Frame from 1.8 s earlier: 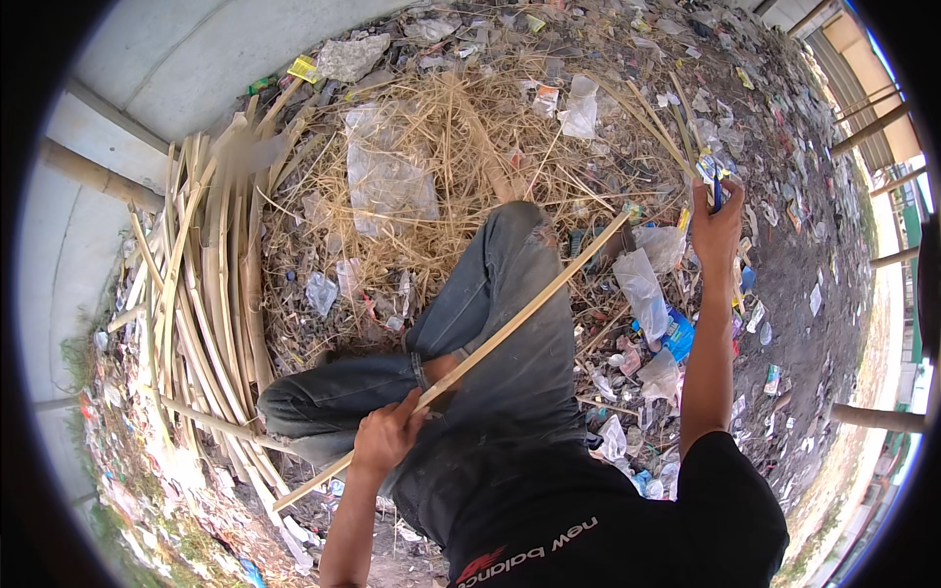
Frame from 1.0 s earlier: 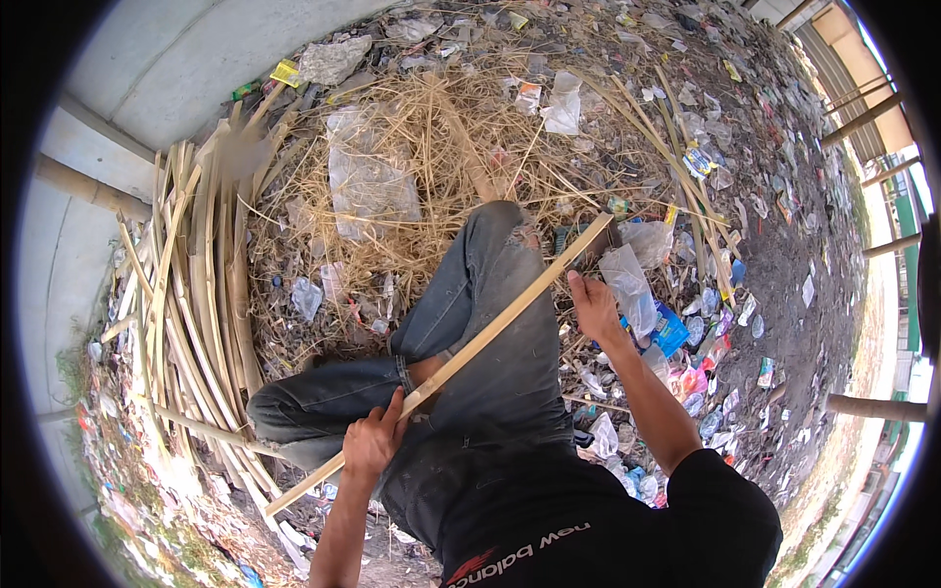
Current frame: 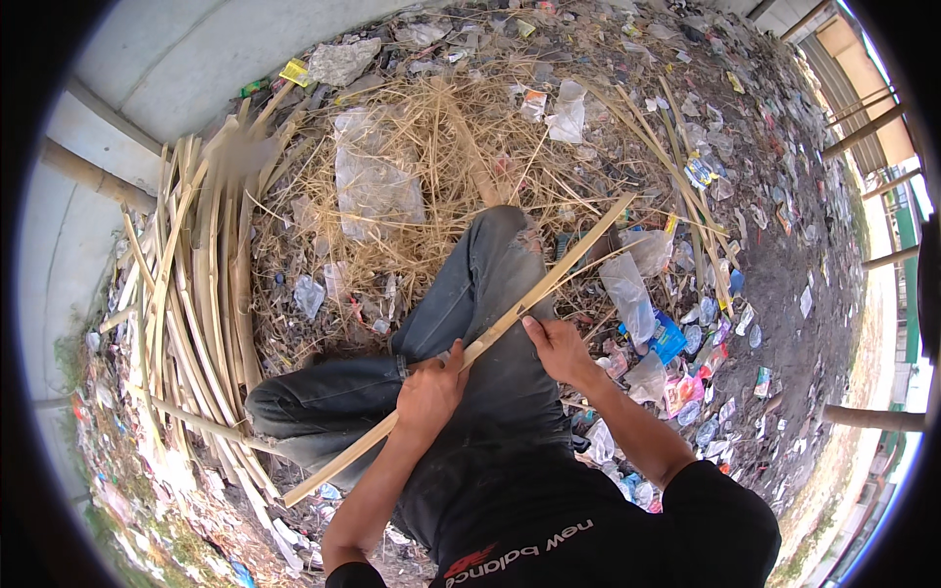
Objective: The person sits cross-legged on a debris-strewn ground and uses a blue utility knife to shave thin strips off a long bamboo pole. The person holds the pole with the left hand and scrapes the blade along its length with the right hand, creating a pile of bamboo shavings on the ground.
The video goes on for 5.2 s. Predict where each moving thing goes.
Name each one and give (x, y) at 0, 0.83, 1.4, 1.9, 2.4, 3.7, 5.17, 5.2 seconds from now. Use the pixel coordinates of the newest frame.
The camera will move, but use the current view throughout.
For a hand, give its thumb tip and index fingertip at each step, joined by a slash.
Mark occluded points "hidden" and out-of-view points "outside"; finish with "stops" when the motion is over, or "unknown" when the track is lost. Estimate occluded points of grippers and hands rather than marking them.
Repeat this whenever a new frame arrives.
blue utility knife: (528, 318) (544, 328) (545, 312) (561, 310) (623, 277) (542, 315) (527, 339) (526, 338)
left hand: (464, 370)/(456, 344) (427, 401)/(431, 374) (432, 393)/(437, 360) (439, 400)/(444, 370) (446, 389)/(451, 361) (432, 397)/(440, 367) (483, 370)/(480, 337) (481, 373)/(478, 341)
right hand: (529, 318)/(540, 342) (535, 307)/(551, 342) (527, 320)/(535, 302) (533, 311)/(536, 317) (614, 271)/(621, 278) (522, 320)/(545, 337) (521, 341)/(541, 352) (521, 342)/(540, 353)

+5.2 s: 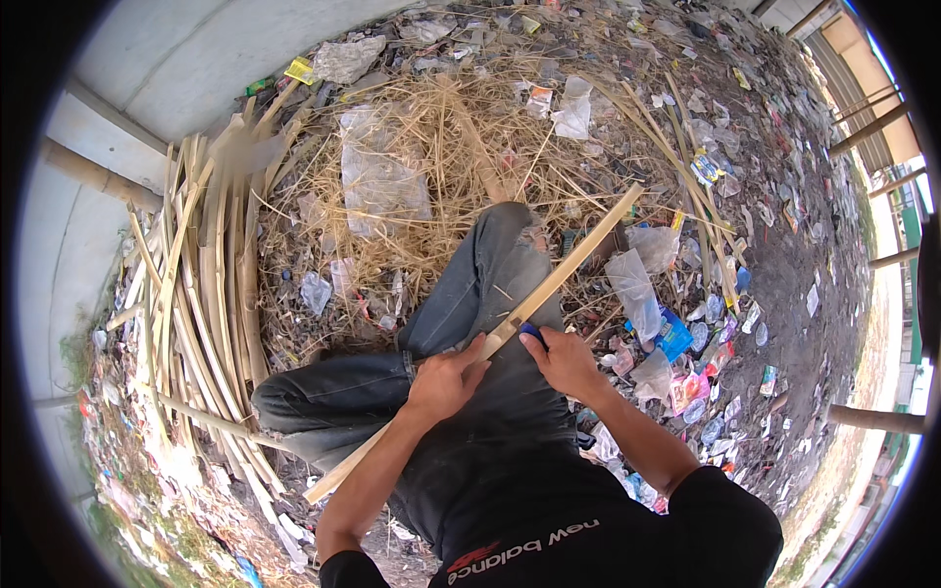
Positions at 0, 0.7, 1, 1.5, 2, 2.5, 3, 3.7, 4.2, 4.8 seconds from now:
long flat bamboo strip: (488, 347) (392, 446) (439, 383) (477, 336) (434, 377) (425, 401) (470, 336) (412, 400) (402, 413) (424, 391)
blue utility knife: (531, 334) (666, 241) (592, 254) (513, 326) (527, 321) (654, 237) (523, 317) (542, 300) (643, 235) (572, 286)
left hand: (485, 369)/(482, 337) (341, 497)/(336, 475) (407, 420)/(406, 397) (471, 349)/(470, 333) (415, 411)/(412, 378) (388, 445)/(382, 416) (474, 351)/(470, 320) (390, 439)/(385, 404) (363, 461)/(356, 433) (387, 436)/(381, 406)
right hand: (526, 338)/(545, 349) (657, 229)/(656, 251) (592, 257)/(599, 281) (508, 333)/(528, 343) (529, 315)/(547, 331) (648, 232)/(649, 261) (516, 321)/(538, 334) (536, 300)/(553, 315) (632, 231)/(637, 258) (550, 282)/(561, 292)

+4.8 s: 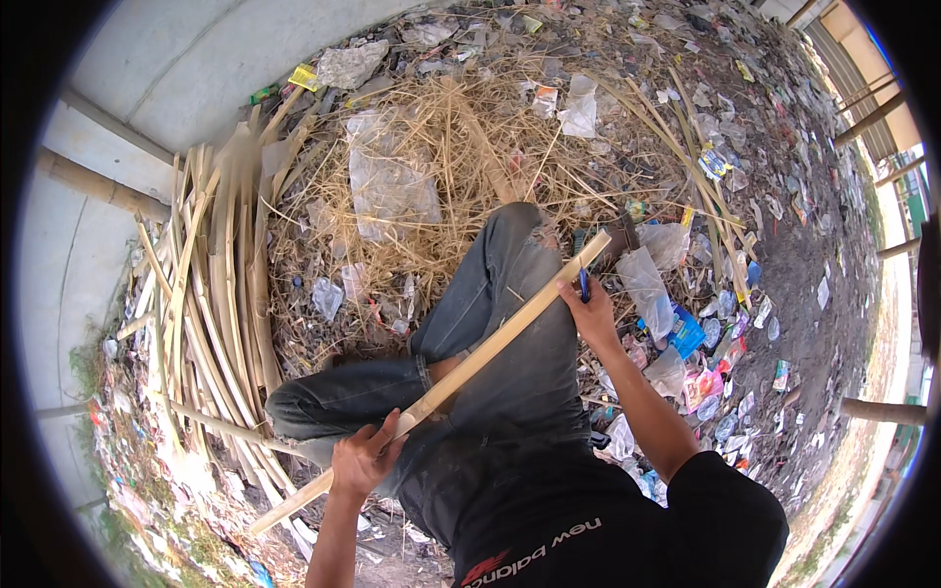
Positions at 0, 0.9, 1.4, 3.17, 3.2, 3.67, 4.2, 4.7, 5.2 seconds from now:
long flat bamboo strip: (438, 394) (498, 329) (432, 396) (350, 355) (362, 359) (434, 373) (449, 364) (489, 332) (495, 329)
blue utility knife: (584, 285) (547, 304) (553, 302) (576, 271) (583, 269) (608, 250) (580, 281) (540, 318) (530, 319)
left hand: (402, 439)/(396, 409) (498, 342)/(498, 311) (401, 439)/(397, 405) (278, 531)/(264, 502) (288, 525)/(273, 496) (372, 441)/(369, 409) (410, 414)/(406, 396) (475, 353)/(478, 348) (490, 345)/(493, 346)
right hand: (562, 282)/(573, 292) (543, 308)/(559, 322) (546, 305)/(559, 318) (576, 272)/(571, 289) (580, 269)/(570, 287) (587, 246)/(575, 254) (542, 294)/(572, 293) (532, 321)/(554, 338) (520, 319)/(547, 337)

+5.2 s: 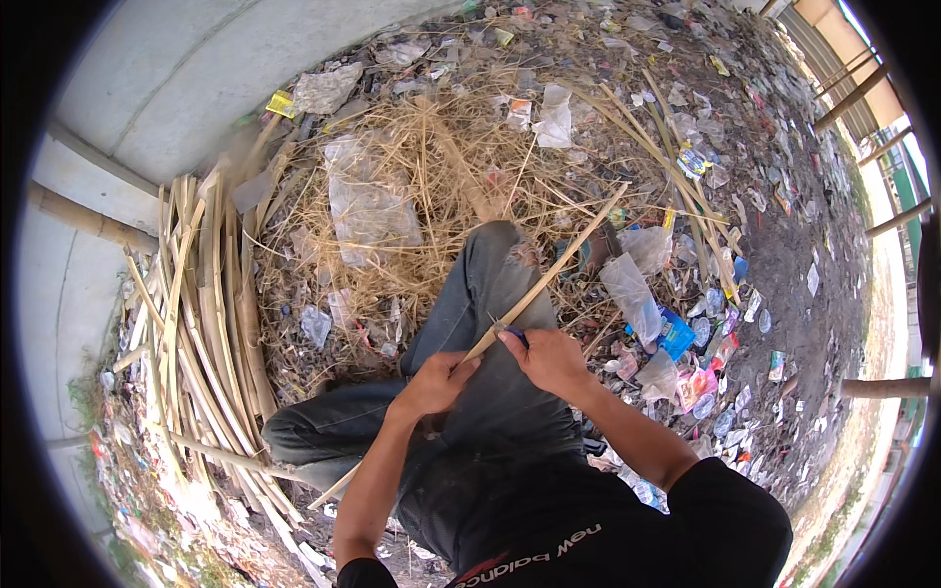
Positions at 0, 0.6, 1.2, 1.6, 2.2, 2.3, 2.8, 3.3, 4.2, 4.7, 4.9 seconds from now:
long flat bamboo strip: (481, 347) (415, 430) (392, 434) (284, 354) (491, 338) (488, 344) (474, 366) (414, 443) (474, 355) (485, 347) (488, 344)
blue utility knife: (515, 335) (519, 320) (593, 249) (591, 257) (518, 343) (518, 340) (507, 347) (628, 260) (638, 268) (526, 332) (525, 332)
left hand: (477, 363)/(480, 364) (387, 472)/(393, 468) (334, 520)/(331, 505) (303, 443)/(298, 429) (477, 366)/(472, 359) (482, 361)/(477, 361) (461, 386)/(459, 378) (353, 494)/(354, 479) (471, 376)/(457, 355) (484, 369)/(470, 345) (490, 362)/(477, 340)
right hand: (504, 337)/(533, 352) (510, 321)/(536, 341) (594, 252)/(597, 278) (593, 260)/(596, 290) (514, 351)/(530, 355) (513, 348)/(530, 354) (502, 350)/(525, 357) (626, 259)/(629, 282) (613, 261)/(624, 255) (520, 338)/(542, 350) (518, 339)/(540, 350)

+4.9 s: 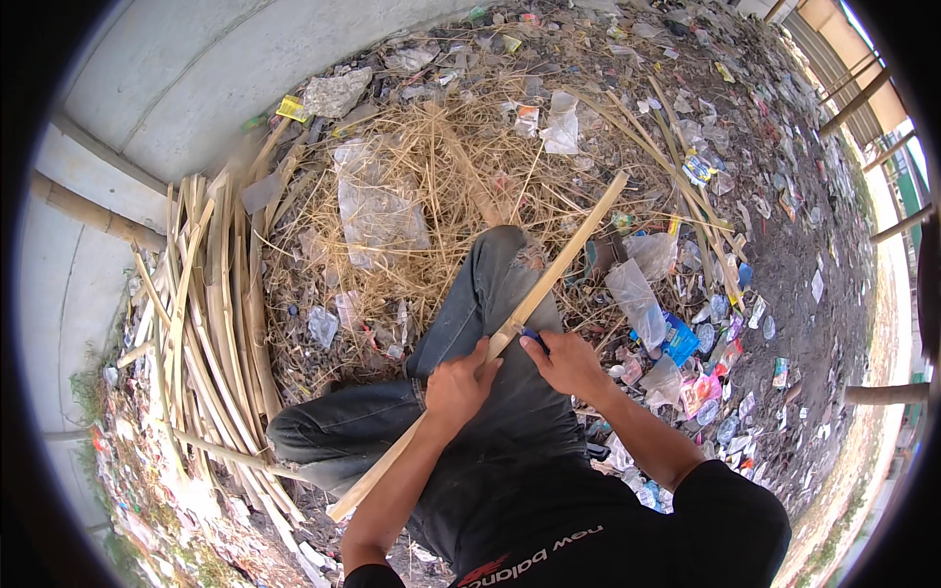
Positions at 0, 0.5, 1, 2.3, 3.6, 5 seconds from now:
long flat bamboo strip: (494, 347) (461, 387) (394, 458) (415, 428) (456, 395) (499, 349)
blue utility knife: (531, 335) (537, 329) (647, 266) (586, 294) (548, 316) (546, 327)
left hand: (496, 364)/(484, 342) (452, 416)/(440, 388) (344, 516)/(336, 493) (368, 485)/(357, 460) (434, 436)/(426, 417) (503, 360)/(492, 345)
right hand: (524, 342)/(546, 353) (530, 334)/(546, 345) (637, 256)/(641, 276) (579, 289)/(583, 297) (539, 317)/(546, 329) (531, 323)/(547, 339)

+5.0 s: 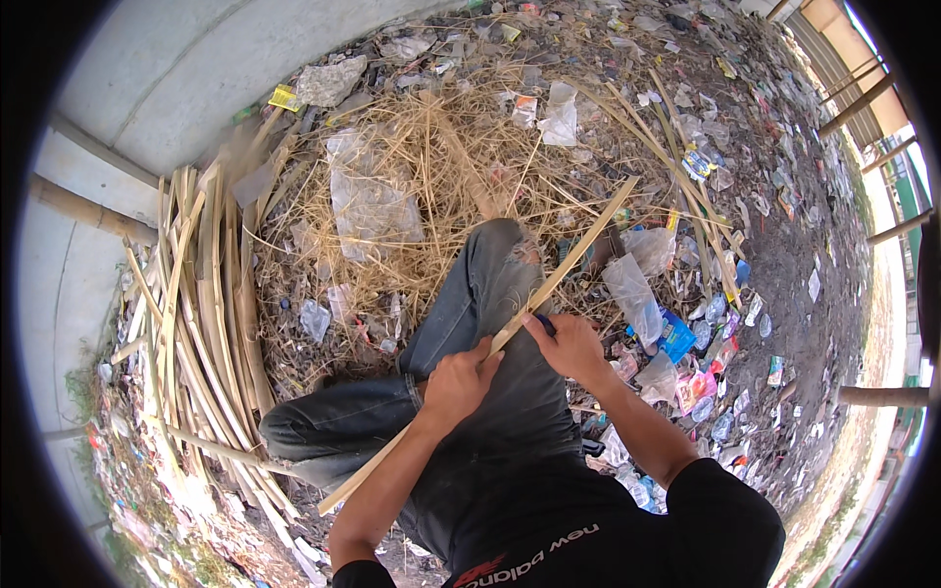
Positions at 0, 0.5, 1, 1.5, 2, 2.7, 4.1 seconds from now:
long flat bamboo strip: (494, 345) (497, 343) (504, 344) (487, 348) (481, 357) (468, 366) (422, 408)
blue utility knife: (543, 323) (545, 338) (544, 339) (629, 274) (562, 305) (578, 285) (557, 304)
left hand: (498, 356)/(487, 341) (498, 356)/(487, 342) (512, 355)/(503, 335) (480, 366)/(475, 349) (485, 372)/(474, 348) (449, 403)/(443, 378) (381, 457)/(372, 432)
right hand: (527, 319)/(544, 336) (530, 316)/(542, 346) (534, 322)/(545, 345) (611, 276)/(626, 274) (554, 305)/(567, 319) (566, 282)/(578, 297) (554, 299)/(572, 307)

